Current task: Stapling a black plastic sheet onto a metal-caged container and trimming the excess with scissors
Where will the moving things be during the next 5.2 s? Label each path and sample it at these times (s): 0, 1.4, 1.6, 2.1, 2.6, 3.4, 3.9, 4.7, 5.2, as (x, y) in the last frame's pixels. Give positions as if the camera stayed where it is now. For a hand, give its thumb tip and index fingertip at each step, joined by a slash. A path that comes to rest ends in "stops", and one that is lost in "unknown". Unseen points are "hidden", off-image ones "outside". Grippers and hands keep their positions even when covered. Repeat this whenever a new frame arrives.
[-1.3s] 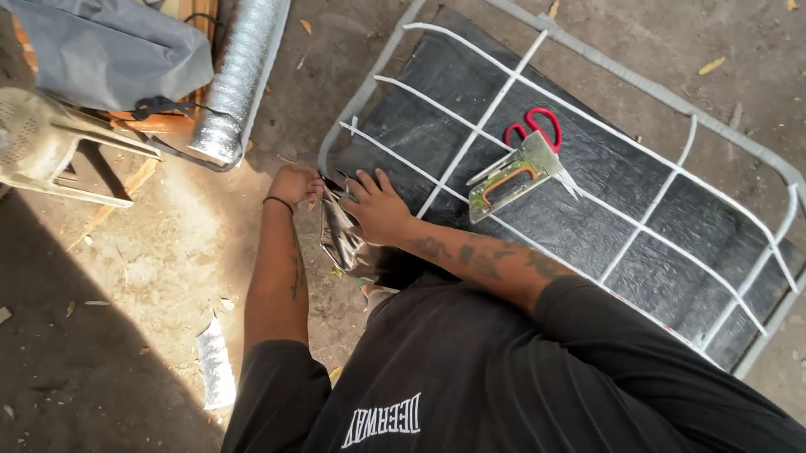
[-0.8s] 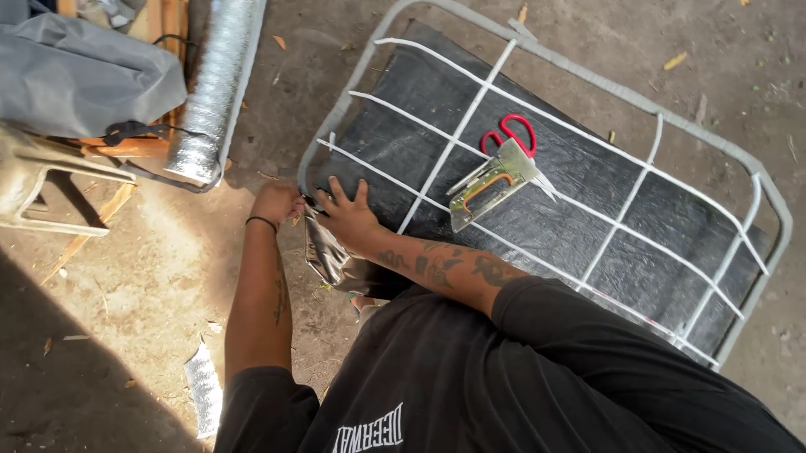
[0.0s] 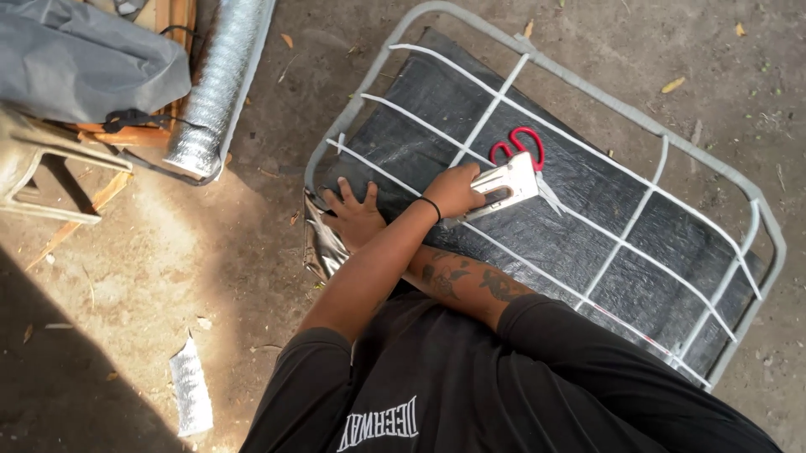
metal staple gun: (504, 186) (311, 217) (311, 213) (317, 219) (317, 218) (324, 208) (324, 217) (355, 242) (348, 255)
glossy black plastic sheet: (325, 245) (325, 259) (324, 254) (322, 252) (323, 250) (326, 242) (337, 249) (428, 305) (429, 343)
left hand: (489, 195)/(475, 185) (316, 233)/(309, 228) (313, 228)/(311, 217) (318, 229)/(318, 219) (316, 228)/(317, 217) (326, 214)/(319, 210) (325, 229)/(313, 220) (385, 236)/(373, 240) (374, 268)/(357, 254)
right hand: (353, 230)/(344, 215) (359, 240)/(334, 224) (360, 239)/(333, 223) (359, 236)/(333, 224) (362, 237)/(333, 222) (362, 228)/(335, 214) (371, 240)/(350, 227) (554, 382)/(552, 387) outside/(462, 441)

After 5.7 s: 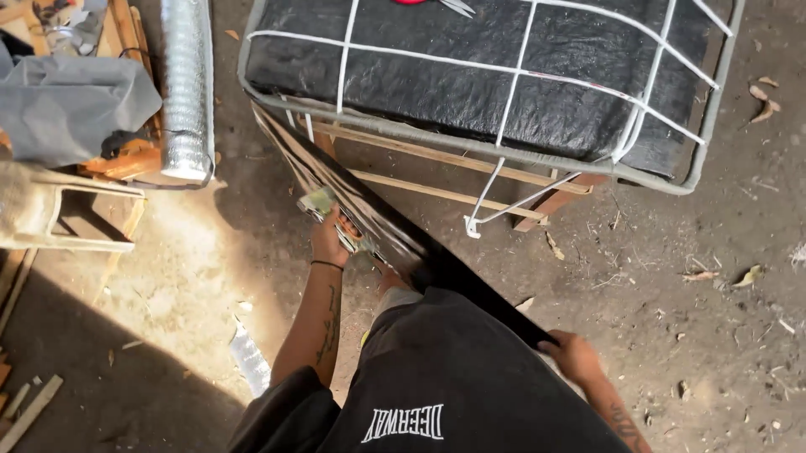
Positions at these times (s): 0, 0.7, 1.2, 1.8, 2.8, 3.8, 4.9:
metal staple gun: (327, 214) (298, 157) (302, 145) (303, 148) (308, 143) (366, 169) (365, 156)
glossy black plastic sheet: (403, 245) (444, 187) (446, 197) (438, 199) (438, 200) (449, 192) (445, 185)
left hand: (338, 206)/(343, 208) (310, 164)/(303, 160) (314, 161)/(310, 161) (316, 161)/(311, 158) (317, 155)/(313, 161) (377, 181)/(372, 175) (378, 170)/(371, 164)
right hand: (540, 343)/(542, 343) (655, 198)/(667, 198) (663, 207)/(673, 208) (673, 233)/(671, 232) (671, 257)/(678, 247) (656, 214)/(659, 213) (660, 207)/(661, 206)

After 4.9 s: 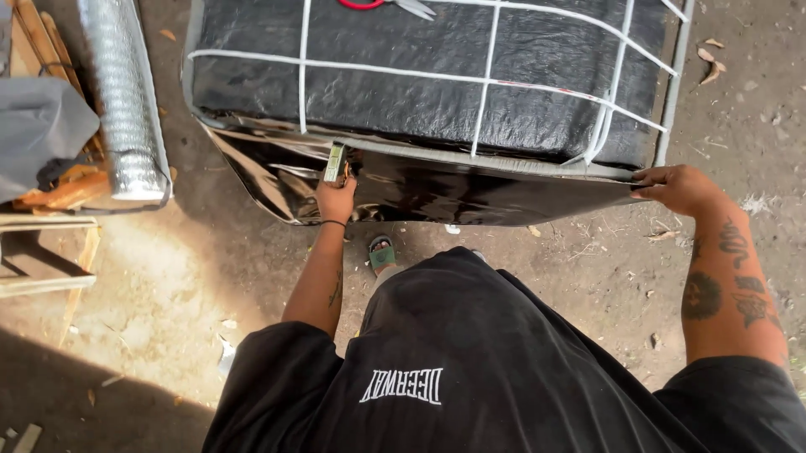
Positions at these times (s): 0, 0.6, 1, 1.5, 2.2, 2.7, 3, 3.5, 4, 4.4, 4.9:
metal staple gun: (335, 164) (335, 164) (336, 169) (338, 172) (342, 167) (340, 166) (345, 220) (349, 228) (366, 229) (378, 207) (402, 213)
glossy black plastic sheet: (422, 186) (419, 186) (416, 193) (415, 208) (416, 192) (419, 192) (411, 190) (409, 191) (417, 192) (413, 192) (421, 188)
left hand: (350, 177)/(342, 171) (347, 177)/(338, 188) (349, 178)/(348, 181) (352, 184)/(343, 177) (352, 179)/(349, 188) (351, 183)/(350, 189) (359, 226)/(355, 233) (364, 229)/(364, 235) (381, 232)/(362, 234) (394, 211)/(372, 210) (423, 220)/(405, 214)
right hand: (633, 193)/(633, 190) (632, 197)/(636, 205) (628, 217)/(630, 222) (591, 307)/(591, 308) (632, 228)/(632, 220) (630, 218)/(631, 210) (622, 220)/(621, 213) (622, 181)/(623, 187) (614, 181)/(614, 178) stops

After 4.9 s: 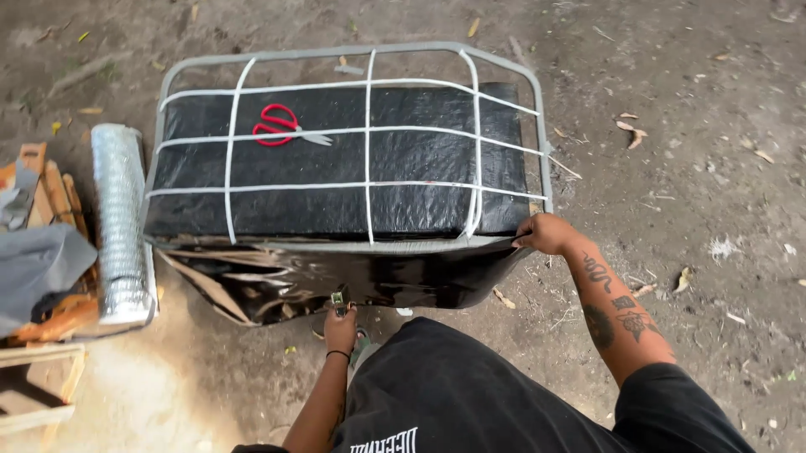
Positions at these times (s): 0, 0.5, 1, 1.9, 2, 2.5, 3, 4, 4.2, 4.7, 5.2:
metal staple gun: (339, 303) (351, 287) (350, 272) (344, 270) (343, 269) (342, 268) (397, 280) (404, 271) (405, 271) (448, 269) (451, 274)
glossy black plastic sheet: (346, 278) (335, 282) (331, 286) (327, 282) (326, 283) (322, 284) (345, 284) (345, 284) (344, 285) (352, 284) (358, 285)
left hand: (357, 307)/(345, 304) (366, 290)/(344, 287) (358, 278)/(344, 273) (356, 273)/(338, 271) (357, 274)/(352, 275) (358, 277)/(355, 275) (410, 287)/(387, 282) (412, 282)/(406, 278) (420, 282)/(413, 277) (459, 278)/(451, 276) (458, 284)/(450, 284)

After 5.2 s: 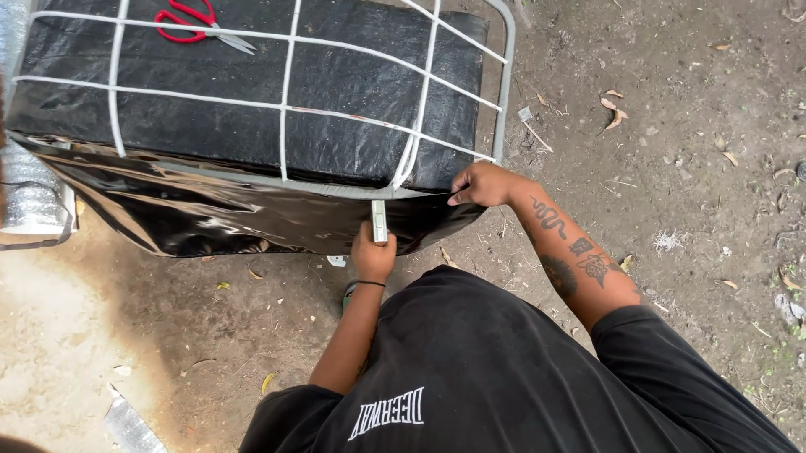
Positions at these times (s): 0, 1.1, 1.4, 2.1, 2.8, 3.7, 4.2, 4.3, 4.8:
metal staple gun: (379, 221) (402, 222) (404, 227) (403, 226) (405, 223) (417, 234) (426, 227) stops
glossy black plastic sheet: (264, 218) (271, 221) (271, 220) (279, 222) (270, 224) (290, 219) (309, 222) stops
left hand: (385, 234)/(377, 232) (409, 237)/(399, 230) (408, 240)/(401, 242) (403, 236)/(396, 236) (409, 237)/(399, 238) (419, 258)/(412, 231) (429, 246)/(419, 235) (427, 243)/(418, 233) (426, 235)/(422, 237)
right hand: (448, 205)/(450, 199) (452, 218)/(458, 212) (456, 212)/(461, 206) (460, 209)/(465, 204) (465, 220)/(463, 212) (471, 218)/(469, 209) (474, 215)/(477, 210) (473, 216)/(478, 212) (477, 222)/(481, 217)

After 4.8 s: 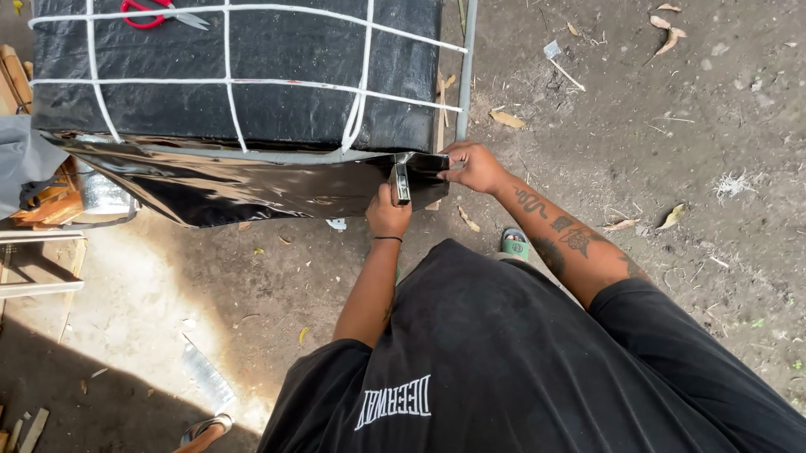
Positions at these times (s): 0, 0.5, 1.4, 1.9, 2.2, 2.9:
metal staple gun: (401, 182) (412, 194) (423, 190) (428, 191) (429, 189) (439, 196)
glossy black plastic sheet: (258, 189) (257, 194) (264, 201) (269, 205) (269, 212) (263, 217)
left hand: (399, 194)/(392, 197) (415, 211)/(405, 195) (425, 210)/(418, 210) (427, 209)/(422, 210) (426, 207)/(421, 211) (443, 215)/(433, 209)
right hand: (437, 178)/(441, 172) (436, 169)/(436, 165) (436, 173)/(432, 165) (441, 162)/(437, 163) (443, 139)/(438, 157) (441, 152)/(429, 163)

